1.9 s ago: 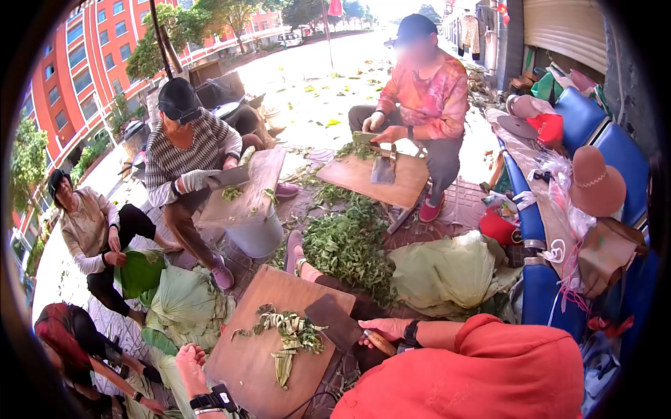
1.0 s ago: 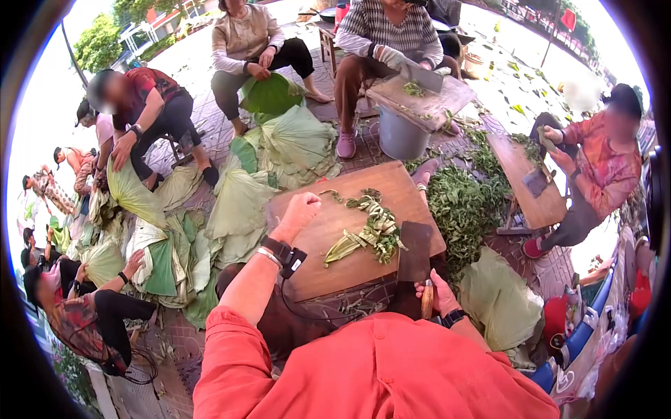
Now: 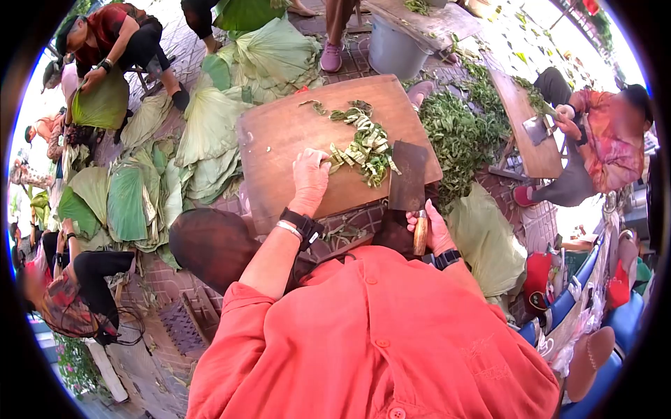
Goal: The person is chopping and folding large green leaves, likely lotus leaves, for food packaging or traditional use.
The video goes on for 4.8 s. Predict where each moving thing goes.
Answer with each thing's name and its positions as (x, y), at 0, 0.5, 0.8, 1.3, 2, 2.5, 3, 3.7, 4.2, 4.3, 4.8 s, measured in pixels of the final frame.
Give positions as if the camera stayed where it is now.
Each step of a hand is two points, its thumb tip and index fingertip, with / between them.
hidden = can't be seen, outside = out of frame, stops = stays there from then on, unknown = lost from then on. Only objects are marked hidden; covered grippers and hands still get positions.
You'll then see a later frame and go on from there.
cleaver with wooden handle: (408, 181) (415, 174) (423, 147) (341, 151) (320, 137) (316, 149) (322, 138) (321, 140) (307, 129) (319, 132) (300, 136)
left hand: (328, 166)/(325, 158) (335, 179)/(331, 164) (335, 180)/(331, 163) (328, 168)/(327, 162) (323, 171)/(325, 163) (321, 171)/(323, 164) stops
right hand: (430, 199)/(413, 205) (424, 197)/(421, 197) (425, 179)/(423, 178) (367, 177)/(372, 169) (343, 154)/(350, 150) (340, 163)/(347, 161) (345, 156)/(352, 151) (342, 158)/(351, 154) (326, 146)/(336, 144) (335, 148)/(344, 145) (322, 153)/(331, 152)

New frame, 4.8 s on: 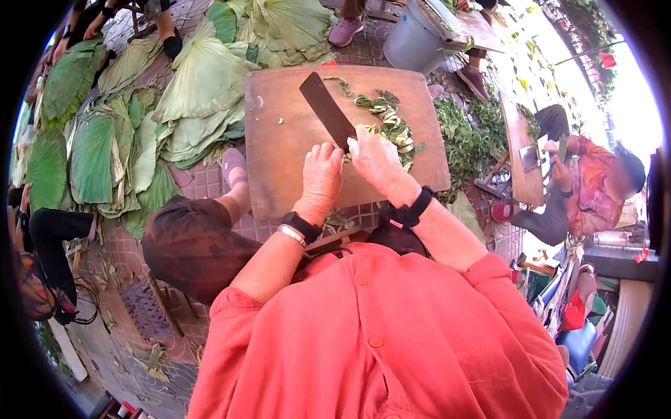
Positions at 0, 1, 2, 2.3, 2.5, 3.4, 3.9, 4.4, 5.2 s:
cleaver with wooden handle: (331, 116) (338, 123) (346, 142) (341, 123) (367, 129) (366, 158) (368, 161) (366, 159) (361, 158)
right hand: (353, 142)/(362, 143) (357, 148)/(365, 144) (366, 166)/(374, 166) (361, 146)/(369, 146) (378, 153)/(381, 151) (383, 182)/(379, 179) (384, 182)/(379, 181) (385, 186)/(384, 182) (382, 181)/(386, 181)

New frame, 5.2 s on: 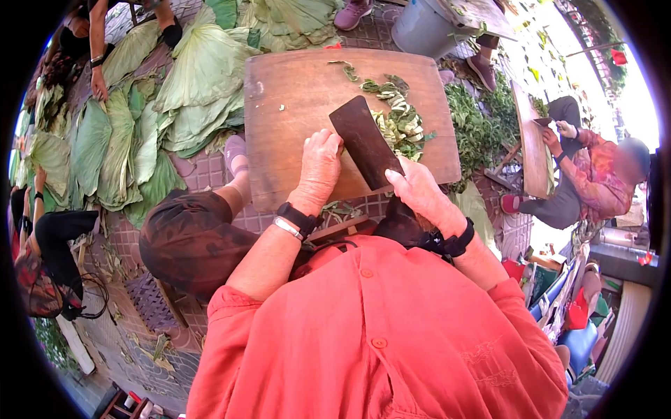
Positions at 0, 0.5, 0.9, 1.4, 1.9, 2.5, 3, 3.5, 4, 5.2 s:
cleaver with wooden handle: (368, 147) (341, 115) (387, 104) (366, 168) (479, 108) (388, 75) (456, 121) (488, 149) (418, 136) (435, 181)
pile of chopped leaf strips: (402, 124) (402, 124) (402, 124) (403, 133) (449, 74) hidden hidden hidden hidden hidden
large green lotus leaf: (475, 213) (475, 213) (475, 213) (475, 213) (475, 213) (475, 213) (475, 213) (475, 213) (475, 213) (506, 251)
left hand: (339, 146)/(339, 145) (340, 147)/(339, 145) (339, 141)/(341, 135) (324, 121)/(324, 111) (340, 121)/(341, 113) (362, 96)/(367, 87) (393, 118)/(395, 112) (394, 131)/(395, 122) (400, 140)/(400, 132) (399, 150)/(401, 142)
right hand: (390, 172)/(394, 171) (361, 140)/(369, 140) (400, 136)/(399, 133) (394, 187)/(395, 191) (476, 123)/(474, 124) (403, 92)/(399, 95) (465, 142)/(460, 146) (485, 162)/(480, 162) (429, 160)/(431, 156) (486, 239)/(488, 238)

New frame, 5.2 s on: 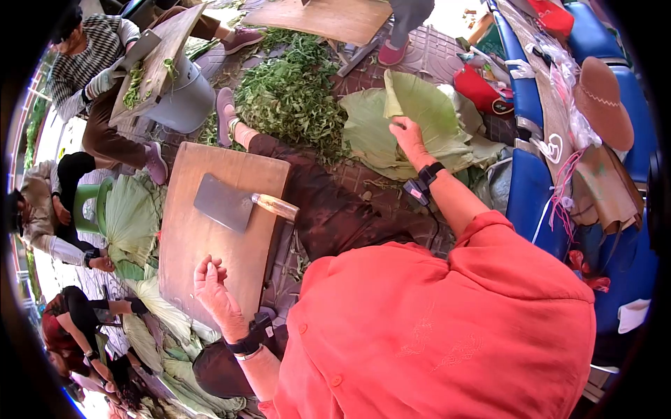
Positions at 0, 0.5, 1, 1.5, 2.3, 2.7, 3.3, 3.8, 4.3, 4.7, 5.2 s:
large green lotus leaf: (404, 120) (150, 174) (161, 246) (181, 257) (182, 269) (180, 263) (186, 260) (187, 259) (178, 297) (181, 295) (178, 309)
left hand: (212, 264)/(210, 256) (245, 262)/(256, 243) (185, 284)/(182, 276) (203, 300)/(205, 294) (214, 285)/(222, 279) (214, 288)/(215, 291) (214, 293)/(222, 291) (226, 274)/(221, 267) (254, 263)/(239, 250) (259, 270)/(247, 258) (221, 295)/(217, 290)
right hand: (391, 127)/(392, 122) (233, 111)/(218, 96) (216, 185)/(209, 175) (238, 210)/(236, 202) (236, 209)/(232, 200) (229, 196)/(229, 188) (232, 181)/(234, 173) (232, 181)/(242, 163) (207, 268)/(201, 269) (220, 285)/(217, 286) (231, 285)/(226, 284)

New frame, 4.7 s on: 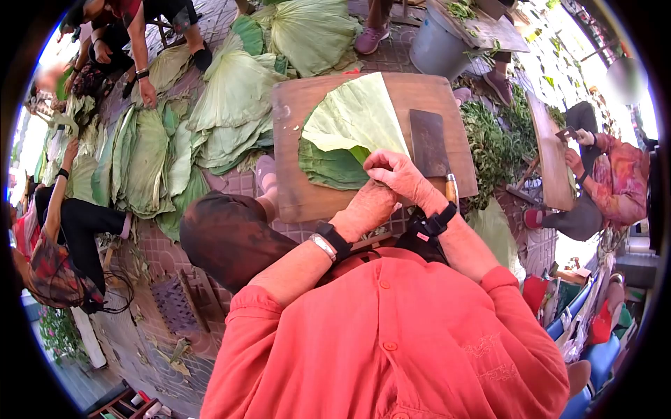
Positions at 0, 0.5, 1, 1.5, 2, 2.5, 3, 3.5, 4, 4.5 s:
large green lotus leaf: (353, 130) (348, 134) (349, 131) (352, 129) (347, 139) (345, 135) (347, 143) (347, 140) (356, 143) (361, 141)
left hand: (393, 206)/(401, 189) (394, 188)/(396, 181) (359, 170)/(350, 142) (364, 172)/(352, 142) (361, 173)/(347, 143) (383, 181)/(390, 157) (384, 181)/(390, 162) stops
right hand: (373, 173)/(369, 169) (365, 181)/(361, 174) (381, 168)/(379, 149) (385, 166)/(390, 142) (395, 184)/(395, 162) (395, 184)/(395, 164) (472, 178)/(478, 166) (467, 201)/(456, 200) (501, 237)/(489, 229) (530, 267)/(523, 253)

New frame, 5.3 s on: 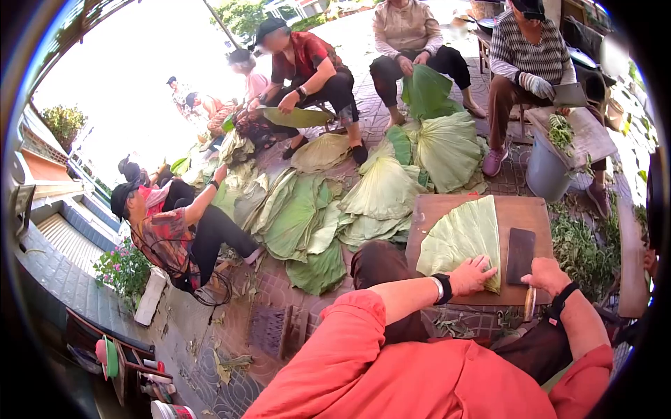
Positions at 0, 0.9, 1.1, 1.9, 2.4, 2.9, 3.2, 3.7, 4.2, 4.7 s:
cleaver with wooden handle: (521, 260) (520, 246) (559, 204) (525, 218) (515, 227) (528, 210) (531, 236) stops
large green lotus leaf: (463, 241) (465, 228) (464, 229) (468, 229) (466, 228) (471, 230) (471, 229) (469, 228) (472, 227) (470, 245)
left hand: (480, 289)/(494, 267) (484, 272)/(493, 248) (486, 273)/(491, 247) (488, 263)/(494, 247) (488, 266)/(493, 251) (489, 264)/(495, 248) (488, 265)/(495, 248) (489, 265)/(494, 248) (481, 256)/(487, 238) (463, 260)/(467, 247)
right hand: (525, 282)/(538, 274) (531, 250)/(530, 248) (566, 222)/(562, 219) (509, 245)/(508, 245) (505, 248)/(505, 246) (515, 239)/(516, 245) (525, 250)/(527, 255) (532, 262)/(542, 256) (500, 275)/(498, 261) (503, 269)/(498, 262)

